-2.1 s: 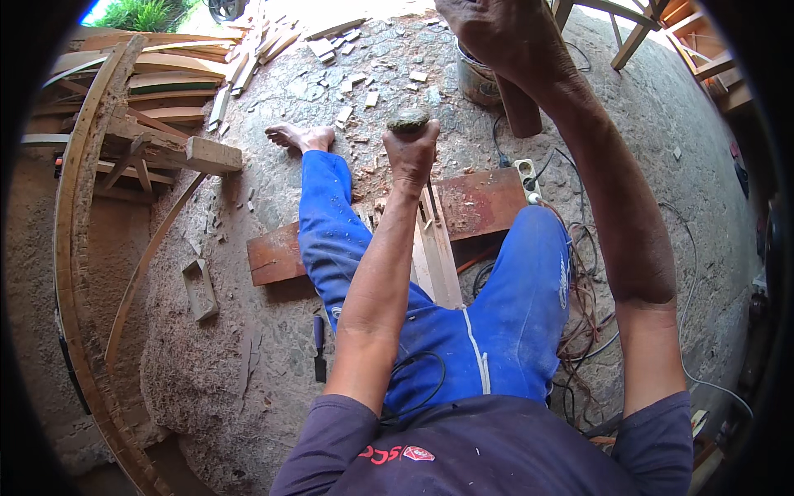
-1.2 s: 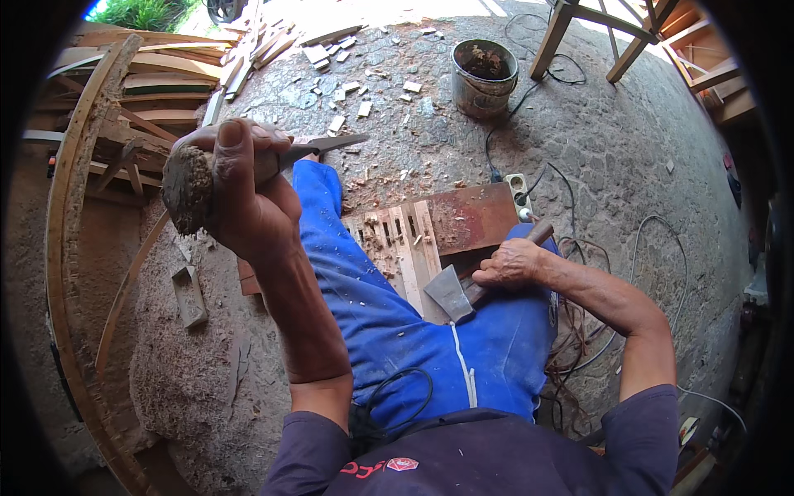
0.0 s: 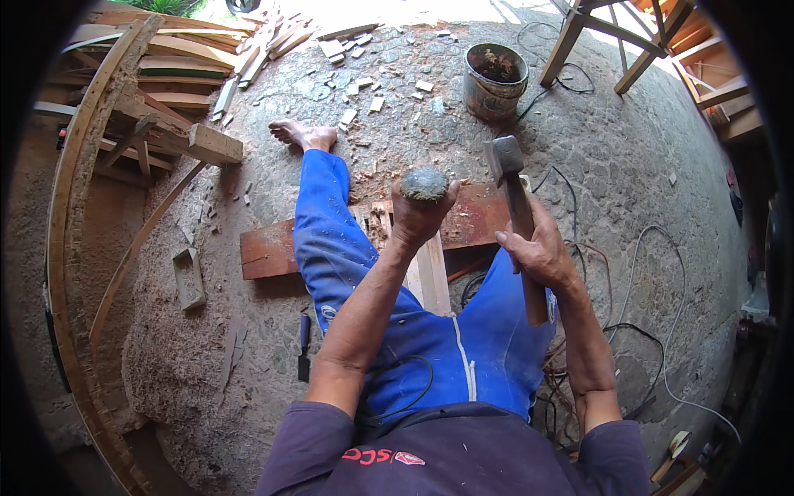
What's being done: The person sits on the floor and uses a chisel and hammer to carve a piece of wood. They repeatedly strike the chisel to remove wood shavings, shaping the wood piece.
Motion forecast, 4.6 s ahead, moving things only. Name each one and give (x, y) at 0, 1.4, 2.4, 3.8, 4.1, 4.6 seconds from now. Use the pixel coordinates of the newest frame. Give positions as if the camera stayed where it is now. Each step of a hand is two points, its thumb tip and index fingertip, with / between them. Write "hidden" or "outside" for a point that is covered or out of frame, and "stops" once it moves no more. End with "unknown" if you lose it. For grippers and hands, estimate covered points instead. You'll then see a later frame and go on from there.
chisel with frayed wooden handle: (423, 185) (425, 166) (406, 144) (419, 167) (429, 165) (429, 162)
hatchet-style hammer with wooden handle: (515, 196) (516, 232) (521, 243) stops
left hand: (458, 184)/(443, 193) (454, 169)/(444, 180) (449, 141)/(425, 143) (451, 159)/(436, 166) (465, 165)/(447, 164) (460, 159)/(442, 163)
right hand: (501, 235)/(512, 191) (511, 263)/(519, 223) (520, 267)/(528, 239) stops

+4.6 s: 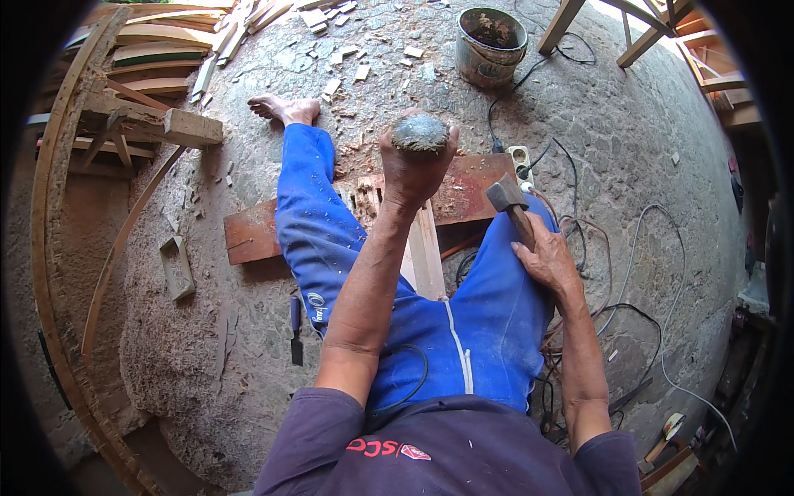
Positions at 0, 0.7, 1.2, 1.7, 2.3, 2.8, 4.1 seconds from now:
chisel with frayed wooden handle: (419, 134) (401, 137) hidden hidden hidden (402, 118) (416, 119)
hatchet-style hammer with wooden handle: (517, 218) (485, 147) (430, 153) (445, 144) (434, 131) (479, 26) (430, 84)
left hand: (454, 131)/(434, 136) (442, 136)/(427, 131) (433, 132)/(425, 121) (449, 135)/(434, 115) (448, 127)/(438, 115) (440, 119)/(434, 119) (433, 118)/(423, 115)
right hand: (517, 246)/(524, 213) (493, 195)/(498, 127) (469, 194)/(457, 134) (486, 182)/(463, 127) (487, 162)/(461, 113) (471, 92)/(443, 32) (476, 126)/(462, 94)

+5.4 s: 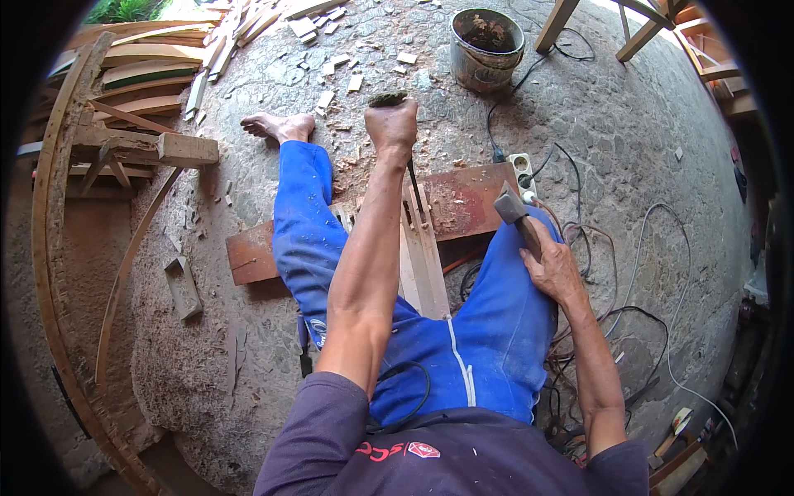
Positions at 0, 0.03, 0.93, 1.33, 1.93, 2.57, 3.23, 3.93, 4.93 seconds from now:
chisel with frayed wooden handle: (388, 102) (396, 106) (405, 147) (401, 137) (393, 152) (428, 163) (426, 174) (424, 183) (402, 148)
hatchet-style hammer with wooden handle: (525, 228) (526, 230) (522, 222) (520, 219) (517, 216) (525, 214) (448, 210) (480, 204) (523, 217)
left hand: (412, 104)/(415, 112) (417, 106)/(421, 113) (422, 95)/(416, 103) (436, 127)/(421, 136) (430, 143)/(425, 162) (452, 158)/(438, 166) (446, 179)/(438, 167) (453, 188)/(443, 175) (447, 142)/(424, 148)
right hand: (525, 254)/(532, 216) (527, 253)/(534, 217) (522, 247)/(530, 210) (522, 243)/(527, 208) (520, 243)/(526, 208) (521, 241)/(530, 203) (474, 249)/(465, 196) (506, 250)/(500, 203) (524, 243)/(531, 216)

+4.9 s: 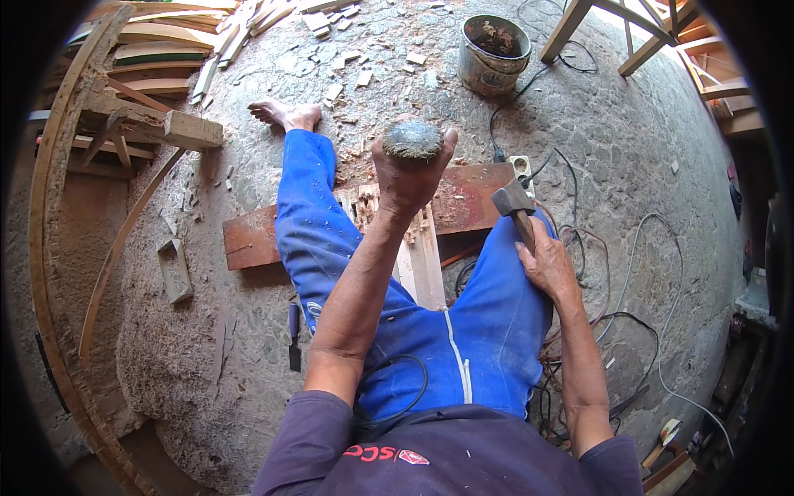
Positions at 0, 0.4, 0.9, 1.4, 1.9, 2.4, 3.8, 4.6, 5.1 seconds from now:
chisel with frayed wooden handle: (412, 141) (411, 140) (407, 134) (382, 138) (408, 146) hidden hidden (403, 119) (400, 112)
hatchet-style hammer with wooden handle: (521, 221) (522, 222) (519, 221) (522, 219) (503, 172) (455, 168) (457, 145) (614, 19) (446, 132)
left hand: (455, 138)/(433, 143) (455, 140)/(434, 148) (447, 126)/(435, 140) (422, 128)/(415, 142) (447, 149)/(432, 140) (441, 139)/(434, 129) (434, 123)/(431, 118) (439, 118)/(430, 124) (442, 125)/(432, 120)
right hand: (521, 246)/(529, 219) (519, 245)/(529, 220) (518, 245)/(528, 218) (520, 244)/(529, 214) (510, 218)/(520, 151) (491, 212)/(475, 153) (500, 205)/(481, 125) (569, 32)/outside (490, 197)/(468, 106)

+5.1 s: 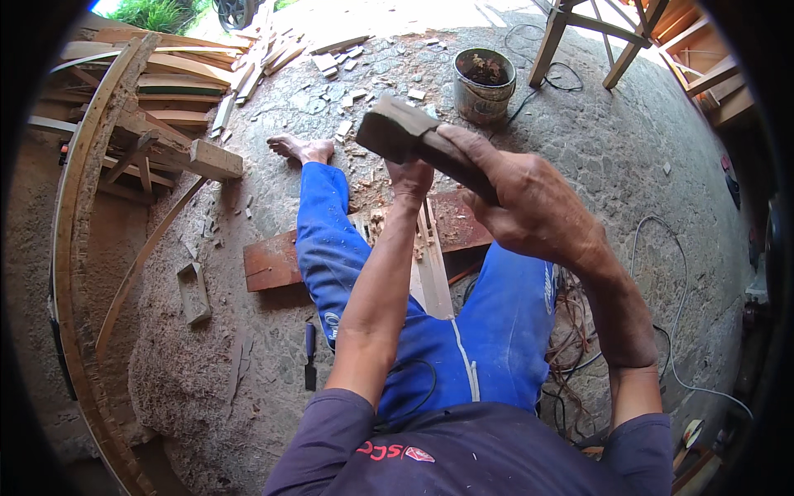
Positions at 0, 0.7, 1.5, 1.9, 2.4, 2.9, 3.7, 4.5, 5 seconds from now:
chisel with frayed wooden handle: (403, 142) (398, 134) (402, 135) (404, 136) (407, 134) (397, 132) (404, 164) stops
hatchet-style hammer with wooden handle: (434, 146) (412, 91) (430, 150) (503, 211) (514, 214) (509, 210) (509, 207) stops
left hand: (439, 151)/(431, 148) (419, 130)/(419, 131) (428, 142)/(420, 136) (419, 135)/(421, 137) (426, 138)/(427, 145) (412, 133)/(411, 145) (435, 157)/(422, 156) (445, 154)/(425, 159) (437, 150)/(427, 167)
right hand: (474, 195)/(449, 124) (445, 144)/(426, 79) (473, 174)/(450, 142) (520, 235)/(515, 202) (520, 237)/(525, 208) (515, 237)/(520, 206) (512, 231)/(515, 206) (513, 230)/(517, 210) (513, 230)/(517, 213)

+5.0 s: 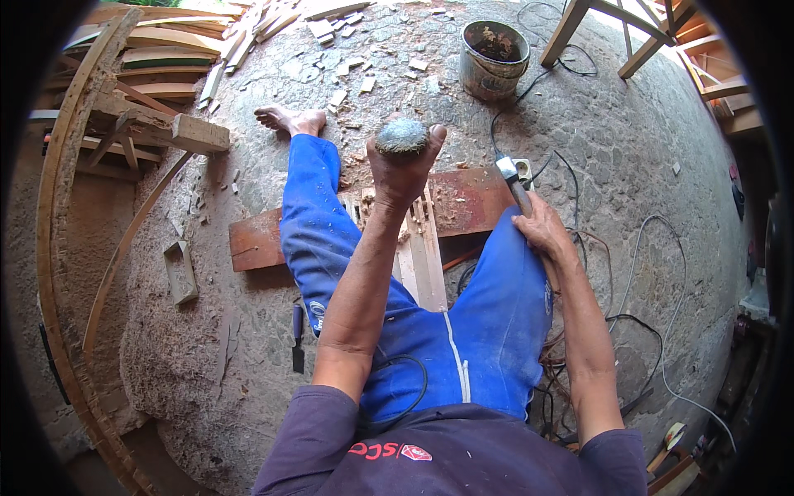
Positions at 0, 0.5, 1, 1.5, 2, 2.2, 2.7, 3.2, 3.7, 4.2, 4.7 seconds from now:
chisel with frayed wooden handle: (401, 138) (418, 135) (406, 157) (408, 160) (410, 163) (414, 163) (424, 162) (422, 160) (421, 157) (419, 155) (402, 132)
hatchet-style hammer with wooden handle: (517, 190) (517, 189) (484, 171) (442, 189) (472, 165) (465, 161) (463, 153) (430, 195) (457, 204) (505, 80) (514, 26)
left hand: (441, 128)/(428, 147) (455, 136)/(438, 144) (442, 160)/(431, 158) (445, 167)/(437, 156) (456, 157)/(445, 146) (453, 155)/(445, 144) (456, 150)/(444, 143) (428, 161)/(420, 146) (453, 192)/(443, 173) (455, 152)/(441, 153) (436, 131)/(430, 134)
right hand: (517, 219)/(522, 200) (517, 218)/(522, 197) (491, 218)/(499, 154) (482, 227)/(461, 172) (500, 215)/(492, 145) (500, 215)/(483, 133) (501, 210)/(497, 122) (474, 240)/(456, 176) (489, 242)/(477, 189) (515, 160)/(538, 56) (516, 125)/outside

